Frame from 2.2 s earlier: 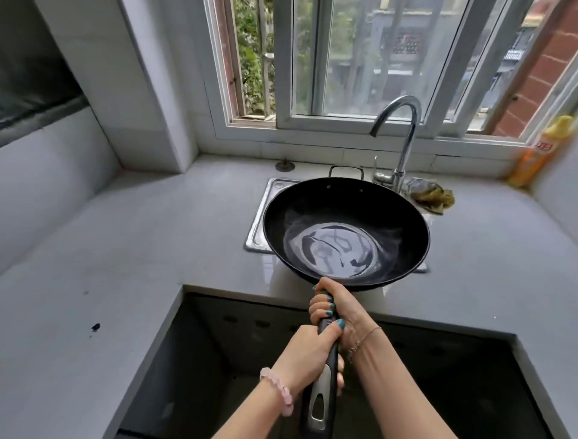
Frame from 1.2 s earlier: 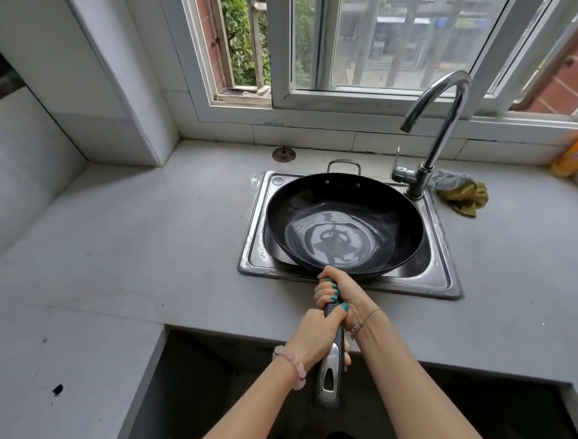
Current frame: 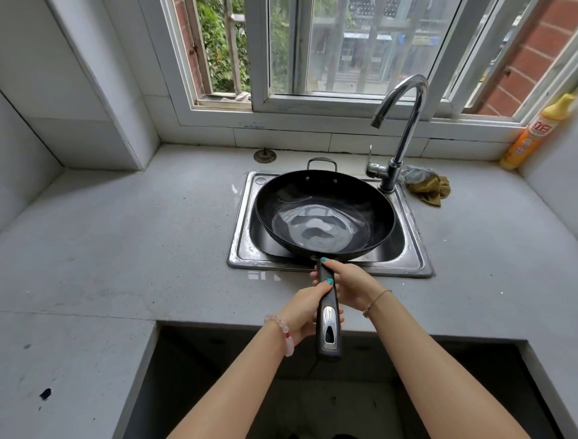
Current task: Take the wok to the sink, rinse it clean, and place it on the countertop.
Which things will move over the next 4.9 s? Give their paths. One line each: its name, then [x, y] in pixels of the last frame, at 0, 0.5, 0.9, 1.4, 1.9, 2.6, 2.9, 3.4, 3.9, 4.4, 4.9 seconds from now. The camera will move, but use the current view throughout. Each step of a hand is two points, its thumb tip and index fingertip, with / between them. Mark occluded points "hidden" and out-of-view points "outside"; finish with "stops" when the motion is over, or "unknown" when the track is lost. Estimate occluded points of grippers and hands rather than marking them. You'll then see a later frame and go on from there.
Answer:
black wok with long handle: [325, 216] [323, 218] [329, 214] [338, 208] [336, 207] [331, 210] stops
left hand: [333, 281]/[338, 295] [329, 284]/[334, 296] [327, 271]/[331, 280] [281, 222]/[286, 226] [257, 204]/[266, 204] [250, 209]/[256, 206] [249, 211]/[255, 208] [249, 229]/[261, 227] [321, 265]/[331, 272] [329, 272]/[341, 287] [332, 273]/[338, 292]
right hand: [319, 260]/[312, 270] [381, 265]/[371, 262] [376, 234]/[367, 230] [383, 182]/[373, 180] [374, 175]/[371, 163] [368, 172]/[358, 158] [368, 172]/[357, 161] [368, 209]/[357, 198] [347, 259]/[338, 255] [310, 257]/[307, 264] [308, 260]/[318, 263]

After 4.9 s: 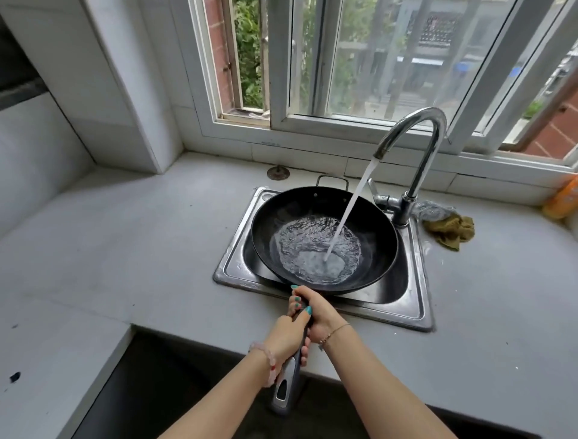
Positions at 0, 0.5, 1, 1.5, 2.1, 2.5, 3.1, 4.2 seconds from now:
black wok with long handle: [324, 240] [320, 236] [312, 230] [309, 237] [312, 227] [312, 221] [311, 205] [358, 187]
left hand: [309, 309]/[310, 331] [304, 310]/[300, 339] [286, 301]/[271, 333] [280, 297]/[264, 325] [285, 263]/[273, 276] [294, 282]/[285, 291] [286, 317]/[276, 320] [334, 314]/[323, 312]
right hand: [289, 289]/[297, 295] [289, 289]/[294, 294] [276, 287]/[278, 292] [268, 281]/[273, 287] [268, 252]/[281, 251] [263, 248]/[287, 258] [266, 260]/[282, 268] [315, 262]/[325, 264]

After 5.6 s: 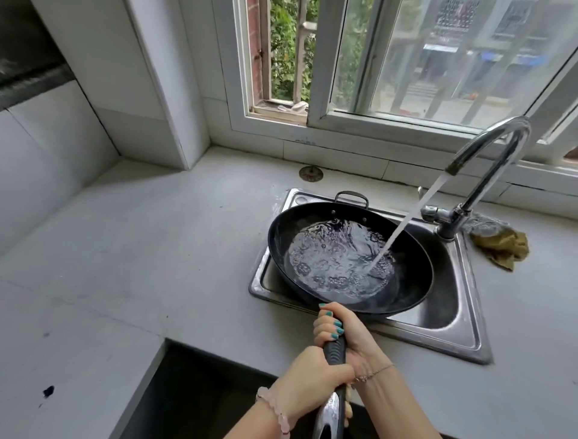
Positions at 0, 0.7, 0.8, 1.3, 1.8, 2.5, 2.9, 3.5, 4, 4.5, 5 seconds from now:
black wok with long handle: [350, 259] [351, 260] [351, 259] [348, 221] [356, 175] [356, 215] [362, 220] [393, 237] [393, 239] [388, 243] [382, 247]
left hand: [355, 378]/[347, 386] [362, 351]/[347, 372] [359, 346]/[347, 374] [335, 344]/[330, 360] [338, 318]/[327, 332] [338, 332]/[326, 347] [335, 335]/[323, 330] [371, 379]/[355, 370] [367, 379]/[362, 380] [358, 374]/[357, 369] [351, 369]/[346, 359]
right hand: [320, 315]/[335, 316] [314, 300]/[337, 316] [312, 305]/[339, 319] unknown

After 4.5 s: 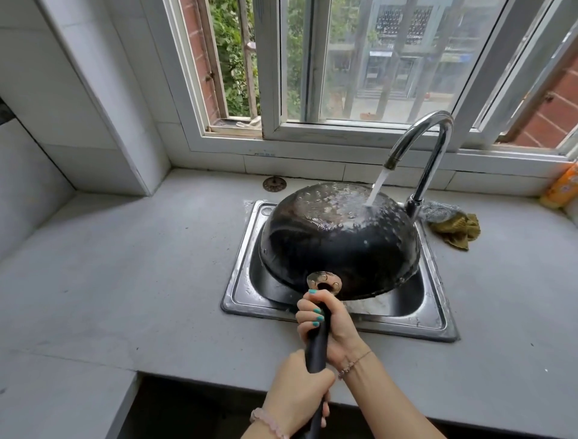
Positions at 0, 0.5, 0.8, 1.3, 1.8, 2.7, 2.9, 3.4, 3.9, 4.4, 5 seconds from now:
black wok with long handle: [340, 241] [340, 245] [346, 242] [343, 241] [343, 229] [303, 224] [308, 228] [329, 230] [355, 237] [347, 265] [348, 263]
left hand: [329, 372]/[327, 367] [324, 368]/[319, 360] [338, 373]/[334, 367] [333, 377]/[328, 372] [321, 373]/[316, 366] [296, 346]/[291, 336] [298, 350]/[291, 339] [331, 358]/[323, 369] [349, 367]/[347, 374] [351, 388]/[348, 395] [365, 371]/[364, 385]
right hand: [305, 294]/[317, 301] [307, 296]/[320, 308] [312, 298]/[318, 304] [305, 306]/[314, 312] [302, 292]/[311, 296] [279, 283]/[301, 298] [280, 287]/[302, 300] unknown

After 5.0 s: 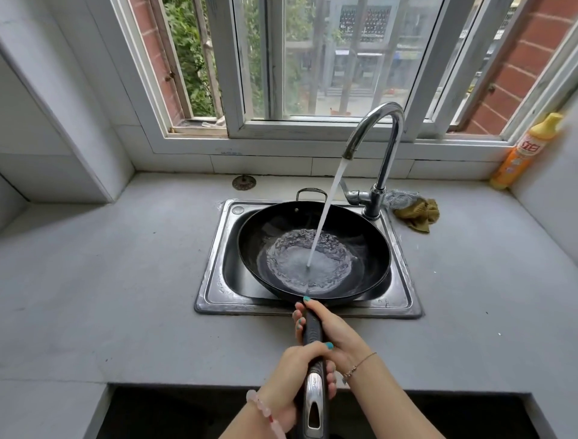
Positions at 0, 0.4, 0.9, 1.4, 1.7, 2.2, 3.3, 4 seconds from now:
black wok with long handle: [314, 252] [314, 250] [316, 247] [320, 245] [320, 245] [317, 246] [312, 253] [312, 212]
chrome faucet lever: [345, 188] [345, 188] [345, 188] [341, 178] [350, 176] [350, 185] stops
left hand: [334, 351]/[333, 364] [332, 328]/[333, 332] [332, 323]/[327, 326] [329, 319]/[328, 321] [327, 321]/[327, 321] [331, 318]/[328, 322] [316, 320]/[323, 352] [307, 318]/[316, 349]
right hand: [299, 299]/[296, 306] [321, 305]/[319, 317] [348, 213]/[343, 202] [343, 199]/[333, 176] [350, 195]/[340, 175] [353, 208]/[349, 199] [294, 292]/[297, 304] [283, 294]/[298, 300]

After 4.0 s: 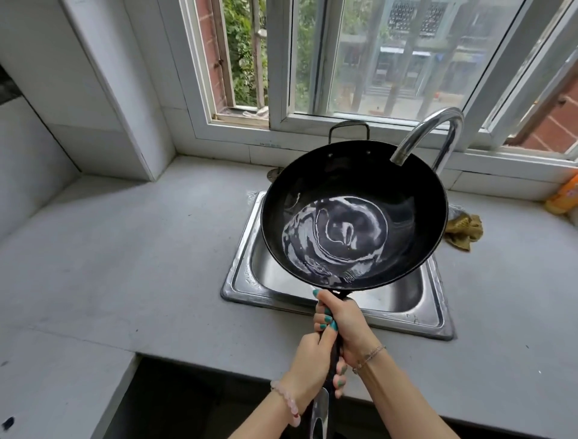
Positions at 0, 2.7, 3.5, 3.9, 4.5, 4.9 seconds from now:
black wok with long handle: [353, 215] [335, 214] [293, 227] [294, 233] [329, 292] outside
left hand: [335, 323]/[342, 356] [331, 334]/[313, 322] [299, 331]/[286, 351] [290, 336]/[272, 354] outside outside

